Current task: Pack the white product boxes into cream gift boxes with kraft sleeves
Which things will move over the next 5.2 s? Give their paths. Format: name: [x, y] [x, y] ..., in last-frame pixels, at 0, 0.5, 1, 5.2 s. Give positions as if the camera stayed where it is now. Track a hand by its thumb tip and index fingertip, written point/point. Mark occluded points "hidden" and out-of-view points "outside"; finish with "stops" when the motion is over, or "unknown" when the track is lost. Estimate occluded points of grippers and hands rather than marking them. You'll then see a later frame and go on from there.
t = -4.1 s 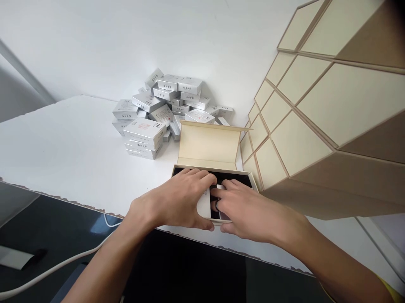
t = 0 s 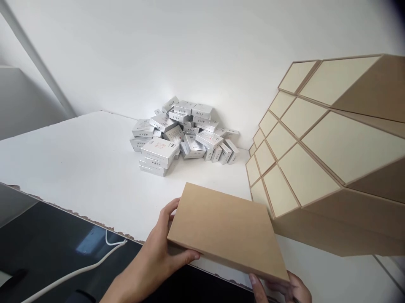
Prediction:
cream gift box with kraft cover: [227, 229] [226, 229] [223, 220] [91, 171]
left hand: [191, 249]/[180, 203] [183, 240]/[169, 242] [177, 235]/[166, 223] [130, 190]/[76, 192]

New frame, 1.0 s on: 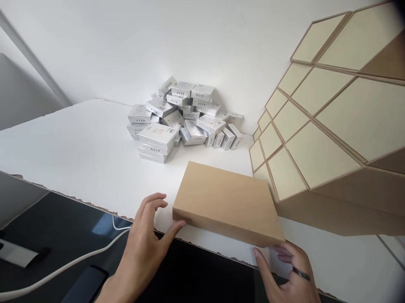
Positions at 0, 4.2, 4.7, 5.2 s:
cream gift box with kraft cover: [227, 204] [89, 158] [85, 137] [102, 118]
left hand: [180, 219]/[168, 207] [131, 177]/[76, 179] [115, 154]/[69, 148] [124, 137]/[91, 125]

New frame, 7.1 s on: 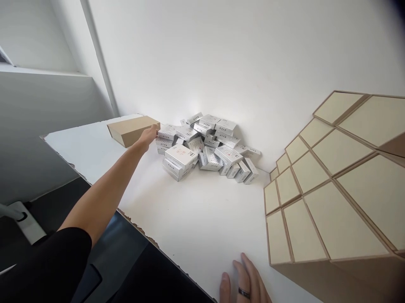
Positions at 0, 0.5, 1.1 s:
left hand: [156, 122]/[157, 129] [185, 168]/[164, 155] [183, 178]/[165, 159]

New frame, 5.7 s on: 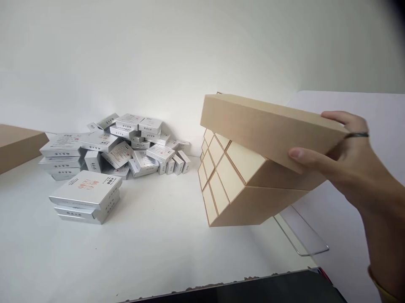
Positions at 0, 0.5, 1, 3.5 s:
cream gift box with kraft cover: [272, 130] [219, 195] [176, 247] [181, 213]

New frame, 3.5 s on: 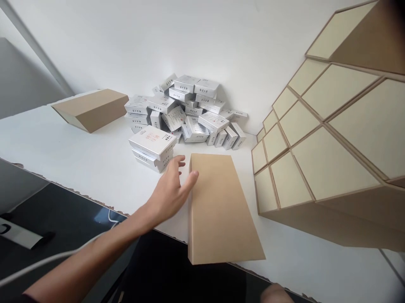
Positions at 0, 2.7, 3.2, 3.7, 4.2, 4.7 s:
white product box: [153, 141] [153, 141] [158, 140] [212, 193] [249, 202] [216, 194]
white product box: [151, 152] [151, 152] [157, 150] [199, 217] [205, 189] [193, 196]
left hand: [194, 169]/[187, 160] [163, 167]/[132, 143] [157, 157]/[143, 143] [189, 192]/[194, 180] [203, 210]/[193, 170] [197, 217]/[193, 160]

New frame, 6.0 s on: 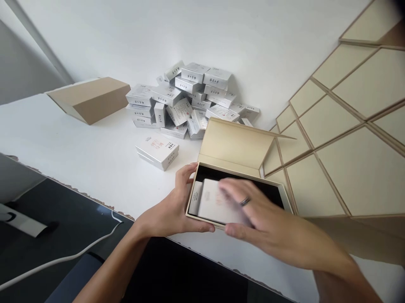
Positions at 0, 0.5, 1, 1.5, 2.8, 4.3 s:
cream gift box with kraft cover: [237, 195] [238, 198] [245, 198] [259, 203] stops
white product box: [158, 149] [158, 149] [158, 149] [158, 149] [227, 205] [192, 203]
white product box: [156, 159] [156, 159] [156, 159] [156, 159] [216, 220] [258, 200]
left hand: [213, 229]/[199, 165] [212, 232]/[198, 169] [212, 231]/[199, 168] [172, 162]/[137, 139] [229, 223]/[197, 186] [208, 221]/[175, 200]
right hand: [224, 220]/[218, 184] [222, 235]/[236, 181] [217, 247]/[235, 181] [229, 249]/[244, 179] [240, 219]/[242, 183] [242, 204]/[264, 178]

